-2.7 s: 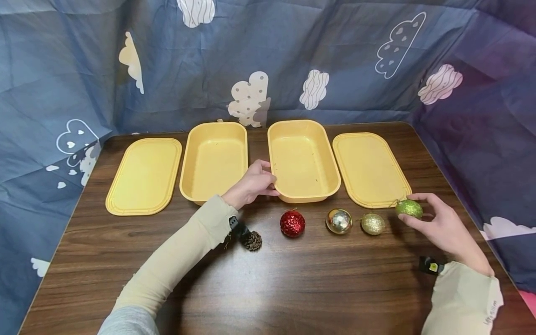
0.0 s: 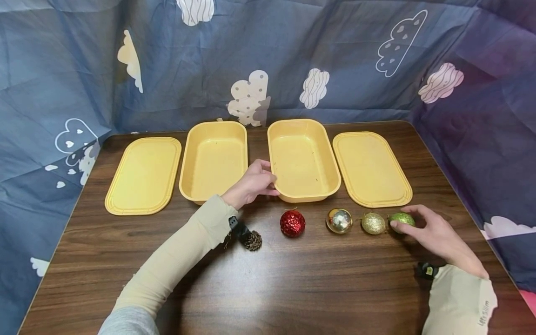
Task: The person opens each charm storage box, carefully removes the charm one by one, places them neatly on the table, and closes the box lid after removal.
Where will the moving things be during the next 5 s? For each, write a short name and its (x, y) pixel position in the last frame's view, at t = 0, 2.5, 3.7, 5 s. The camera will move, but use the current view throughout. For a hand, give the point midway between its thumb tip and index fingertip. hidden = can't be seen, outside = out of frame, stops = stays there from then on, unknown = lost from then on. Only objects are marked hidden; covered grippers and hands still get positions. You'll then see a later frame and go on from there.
yellow plastic box lid: (372, 168) (379, 167) hidden (360, 139)
right hand: (407, 215) (429, 191) unknown

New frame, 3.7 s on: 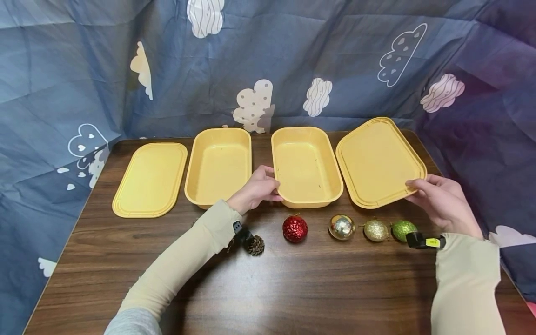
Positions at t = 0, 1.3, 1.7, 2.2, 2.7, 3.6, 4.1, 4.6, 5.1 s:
yellow plastic box lid: hidden (362, 146) (354, 145) (334, 139) (317, 148) (308, 161) stops

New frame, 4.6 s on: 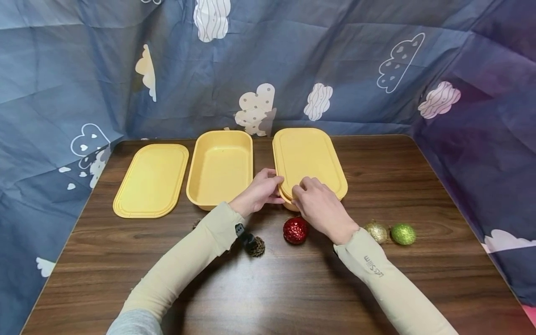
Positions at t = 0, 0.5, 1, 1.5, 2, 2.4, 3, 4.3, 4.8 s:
left hand: (290, 175) (291, 177) (291, 176) (289, 178) (289, 178) (289, 175) (290, 173) (195, 169) (128, 192)
right hand: (305, 199) (319, 185) (354, 185) (353, 186) (354, 185) (351, 180) (349, 179) (313, 170) (266, 184)

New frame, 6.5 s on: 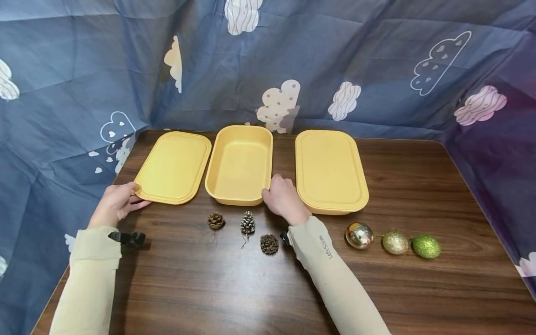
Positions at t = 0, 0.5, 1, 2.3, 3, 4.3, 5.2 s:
yellow plastic box lid: (173, 167) (173, 165) (172, 162) (184, 134) (198, 135) (234, 152) (240, 161)
left hand: (153, 186) (156, 183) (158, 178) (170, 152) (187, 153) (250, 178) (267, 191)

